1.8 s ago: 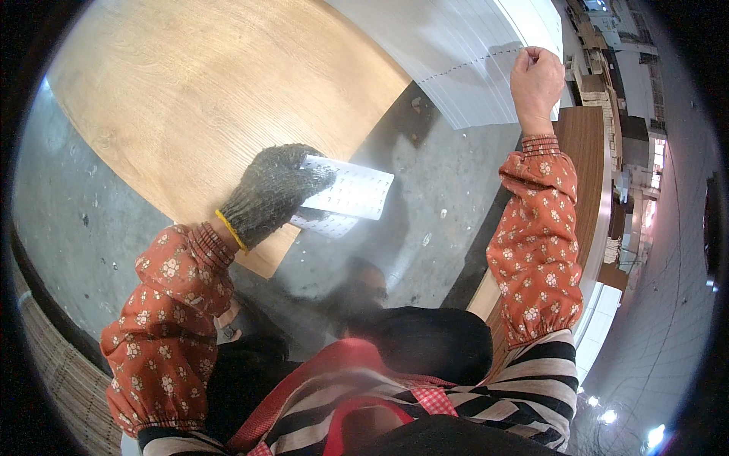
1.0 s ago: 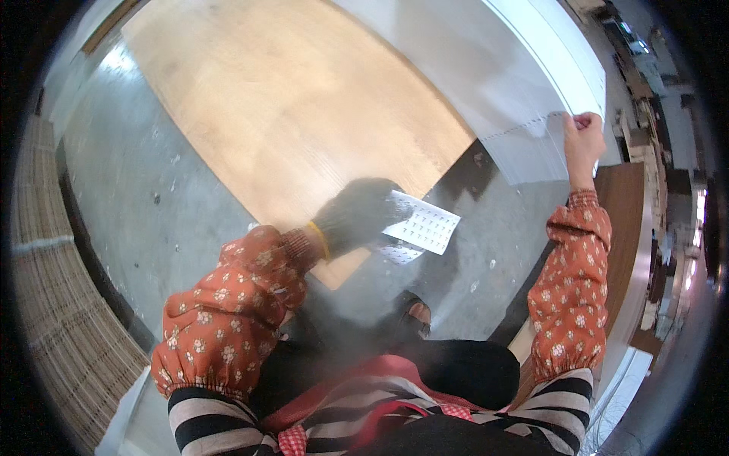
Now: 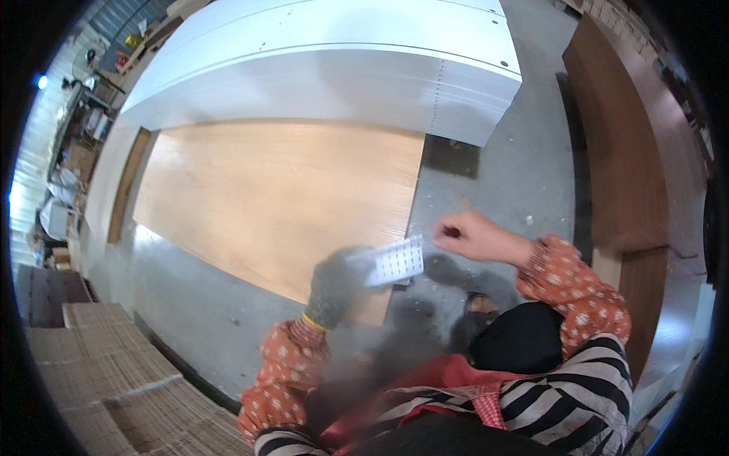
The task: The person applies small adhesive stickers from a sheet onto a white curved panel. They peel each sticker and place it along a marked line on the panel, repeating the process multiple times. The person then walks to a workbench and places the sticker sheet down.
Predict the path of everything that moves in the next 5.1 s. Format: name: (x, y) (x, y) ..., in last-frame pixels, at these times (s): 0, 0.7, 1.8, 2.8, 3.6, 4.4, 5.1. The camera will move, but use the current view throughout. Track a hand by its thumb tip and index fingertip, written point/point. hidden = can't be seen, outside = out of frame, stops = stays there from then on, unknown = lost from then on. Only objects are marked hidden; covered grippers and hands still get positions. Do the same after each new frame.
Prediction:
white sheets of small round stickers: (391, 263) (339, 345) (313, 400) hidden hidden hidden hidden
left hand: (369, 267)/(370, 257) (334, 374)/(317, 354) (338, 407)/(310, 391) unknown
right hand: (444, 243)/(445, 240) (500, 328)/(501, 317) (544, 343)/(545, 339) unknown

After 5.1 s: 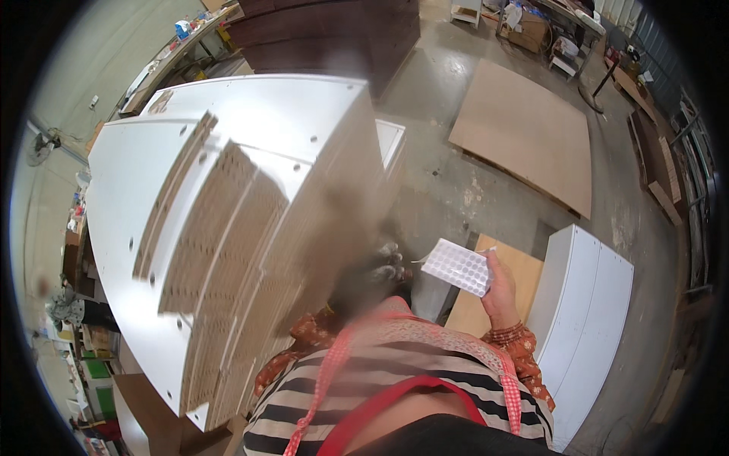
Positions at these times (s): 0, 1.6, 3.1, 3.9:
white sheets of small round stickers: (459, 268) (445, 73) (330, 41) (253, 50)
left hand: (388, 270)/(394, 253) (291, 152)/(271, 150) (299, 119)/(298, 127) (217, 95)/(208, 91)
right hand: (496, 253)/(477, 256) (453, 56)/(447, 62) (324, 30)/(324, 36) (249, 42)/(249, 47)

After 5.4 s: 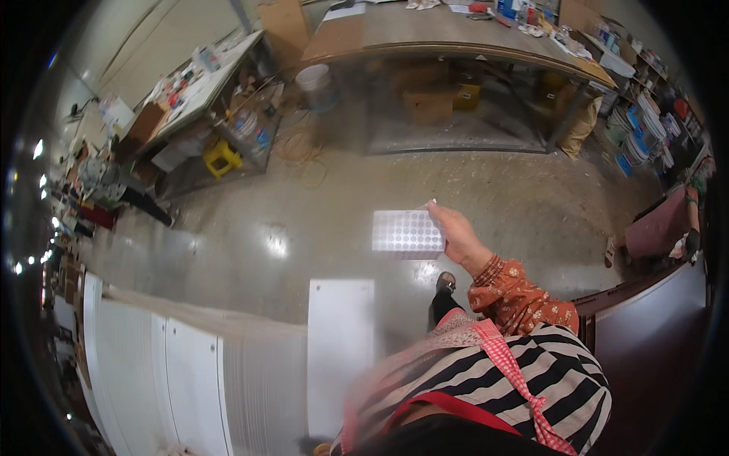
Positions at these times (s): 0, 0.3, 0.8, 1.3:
white sheets of small round stickers: (408, 231) (470, 130) (478, 76) (490, 57)
left hand: (322, 361)/(318, 363) (352, 288)/(355, 295) (409, 120)/(408, 122) (479, 59)/(476, 46)
right hand: (433, 201)/(419, 211) (491, 113)/(477, 120) (495, 68)/(484, 76) (505, 52)/(497, 58)

